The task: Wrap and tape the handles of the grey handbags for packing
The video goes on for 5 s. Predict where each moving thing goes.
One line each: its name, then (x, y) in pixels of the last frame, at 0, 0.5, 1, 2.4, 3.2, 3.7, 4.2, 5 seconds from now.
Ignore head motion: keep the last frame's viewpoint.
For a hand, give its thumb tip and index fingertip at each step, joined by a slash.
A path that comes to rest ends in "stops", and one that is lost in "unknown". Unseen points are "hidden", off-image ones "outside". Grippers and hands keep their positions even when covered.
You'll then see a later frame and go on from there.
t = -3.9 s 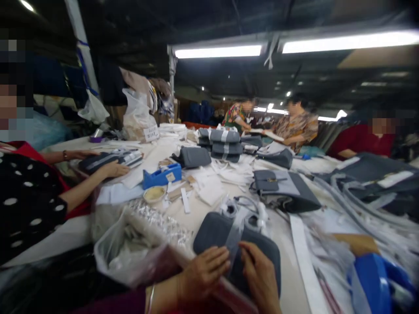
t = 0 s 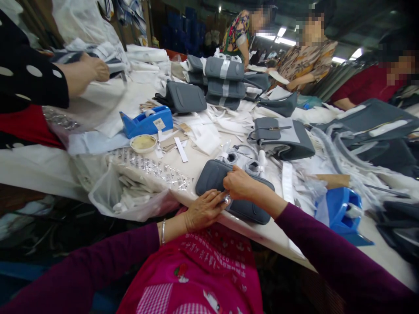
grey handbag with plastic band: (236, 192) (235, 191) (235, 187) (232, 188) (224, 193) stops
small brown hang tag with string: hidden hidden hidden hidden hidden (223, 133) (248, 161) (285, 150)
left hand: (222, 213)/(231, 202) (219, 213)/(230, 204) (221, 214)/(231, 205) (212, 191)/(207, 181) (187, 125)/(188, 126) (235, 111)/(230, 108) (268, 120)/(275, 124) (256, 131)/(262, 129)
right hand: (230, 191)/(230, 190) (228, 189)/(227, 187) (223, 183)/(222, 188) unknown

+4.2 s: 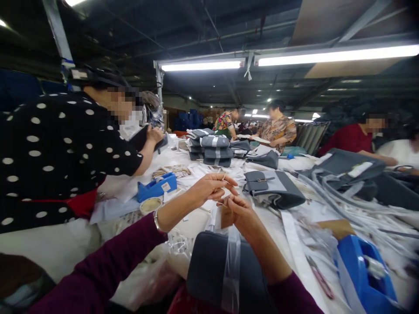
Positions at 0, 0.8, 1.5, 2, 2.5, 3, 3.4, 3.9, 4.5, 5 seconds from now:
grey handbag with plastic band: (228, 269) (228, 269) (235, 249) (233, 238) stops
small brown hang tag with string: (226, 215) (267, 201) (244, 206) (249, 204) (245, 198) (237, 203) (233, 203) (232, 204) (247, 199) (249, 198)
left hand: (230, 186)/(237, 187) (241, 187)/(246, 185) (236, 212)/(239, 209) (239, 207)/(239, 204) (238, 207)/(237, 201) (229, 202)/(224, 196) (228, 201)/(226, 193) (225, 204)/(227, 202) (236, 205)/(242, 204) (241, 210)/(242, 209)
right hand: (228, 199)/(227, 206) (258, 185)/(255, 190) (243, 210)/(241, 212) (245, 200)/(244, 204) (244, 199)/(242, 200) (237, 202)/(241, 204) (234, 206)/(239, 207) (236, 206)/(234, 204) (248, 205)/(249, 206) (246, 204)/(246, 205)

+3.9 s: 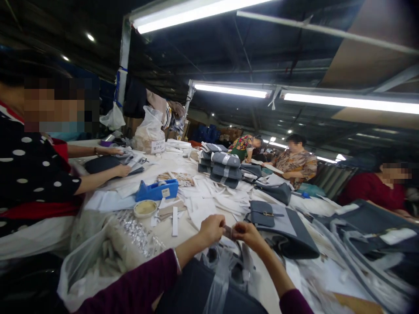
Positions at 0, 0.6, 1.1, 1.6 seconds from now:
grey handbag with plastic band: (219, 288) (219, 288) (219, 288) (222, 310)
small brown hang tag with string: (229, 232) (248, 231) (251, 231) (255, 241)
left hand: (222, 229)/(224, 228) (234, 234)/(240, 235) (238, 242)/(239, 240) (243, 249)/(242, 243)
right hand: (233, 236)/(232, 232) (248, 239)/(249, 240) (245, 236)/(245, 238) unknown

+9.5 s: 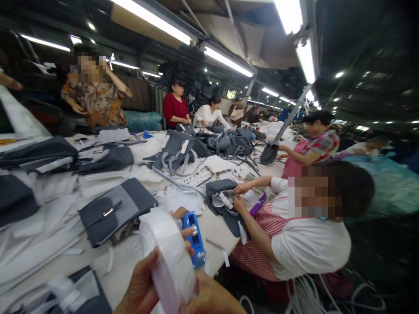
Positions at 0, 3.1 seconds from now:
bundle of white plastic strips: (167, 257) (155, 238)
left hand: (164, 251)/(175, 229) (144, 202)/(142, 199)
right hand: outside/(167, 286) (167, 268)/(170, 269)

